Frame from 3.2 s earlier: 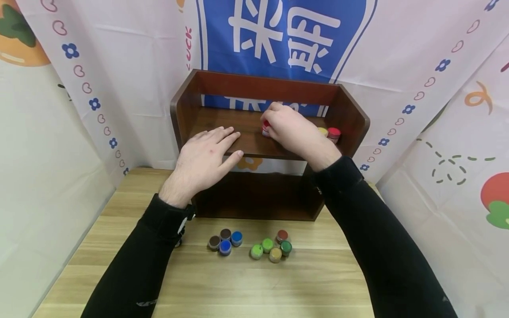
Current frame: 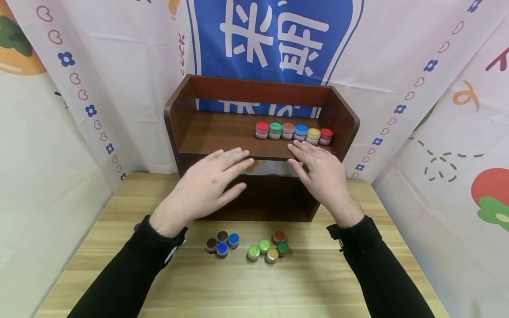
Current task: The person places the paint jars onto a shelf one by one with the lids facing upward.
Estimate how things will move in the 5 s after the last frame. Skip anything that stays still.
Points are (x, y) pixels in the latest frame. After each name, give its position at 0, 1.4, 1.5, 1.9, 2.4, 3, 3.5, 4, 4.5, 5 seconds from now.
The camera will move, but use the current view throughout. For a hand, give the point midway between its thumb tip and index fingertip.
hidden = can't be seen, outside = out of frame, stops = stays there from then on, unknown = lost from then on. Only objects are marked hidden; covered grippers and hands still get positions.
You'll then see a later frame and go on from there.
dark blue paint jar: hidden hidden hidden hidden (173, 241) (175, 241) (183, 234) (192, 223) (200, 209) (208, 198)
left hand: (242, 175) (221, 234) (215, 234) (200, 234) (174, 244) (173, 245) (182, 237) (190, 223) (199, 207) (206, 197)

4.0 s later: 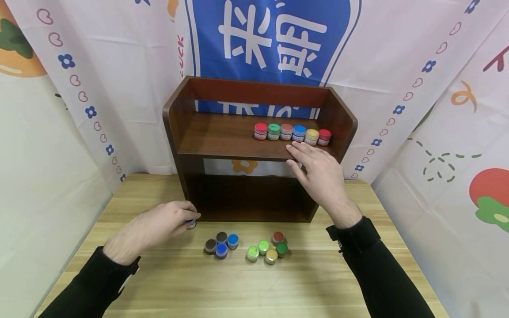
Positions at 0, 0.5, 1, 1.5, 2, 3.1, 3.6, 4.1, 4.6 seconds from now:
dark blue paint jar: (191, 223) (199, 209) (207, 198) (218, 182) (226, 160) (240, 136) (247, 132) stops
left hand: (189, 224) (198, 207) (205, 198) (214, 183) (221, 159) (236, 136) (244, 132) (247, 132) (242, 136)

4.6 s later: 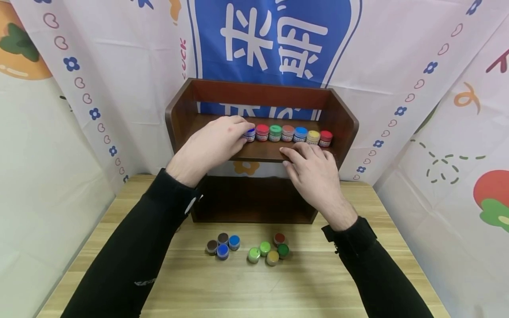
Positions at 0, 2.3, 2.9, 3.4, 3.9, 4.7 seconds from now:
left hand: (243, 137) (227, 194) (216, 204) (204, 215) (190, 218) (175, 221)

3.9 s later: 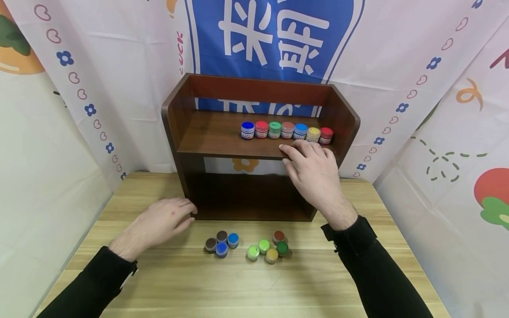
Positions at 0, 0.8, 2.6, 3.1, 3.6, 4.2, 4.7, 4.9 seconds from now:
dark blue paint jar: hidden (171, 221) (186, 217) (192, 209) (200, 194) (210, 175) (219, 158) (221, 152)
left hand: (188, 216) (173, 220) (185, 217) (190, 209) (196, 194) (205, 175) (215, 157) (218, 152)

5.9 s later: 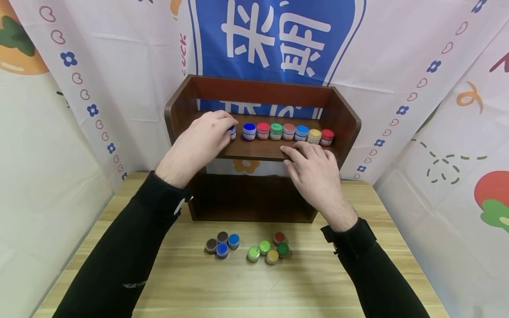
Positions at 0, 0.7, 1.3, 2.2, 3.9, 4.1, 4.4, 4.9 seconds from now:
left hand: (229, 131) (236, 131) (233, 131) (226, 151) (209, 197) (207, 202) (203, 210) (195, 224)

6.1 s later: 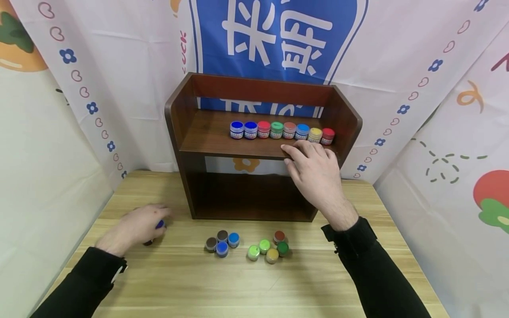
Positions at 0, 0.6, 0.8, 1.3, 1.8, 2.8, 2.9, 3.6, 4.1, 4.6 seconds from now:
dark blue paint jar: (160, 225) (159, 225) (161, 225) (165, 222) (172, 220) (191, 209) (193, 208) (201, 183) (205, 162) (213, 143)
left hand: (163, 224) (158, 225) (159, 225) (163, 223) (170, 221) (189, 210) (191, 208) (197, 184) (201, 162) (209, 143)

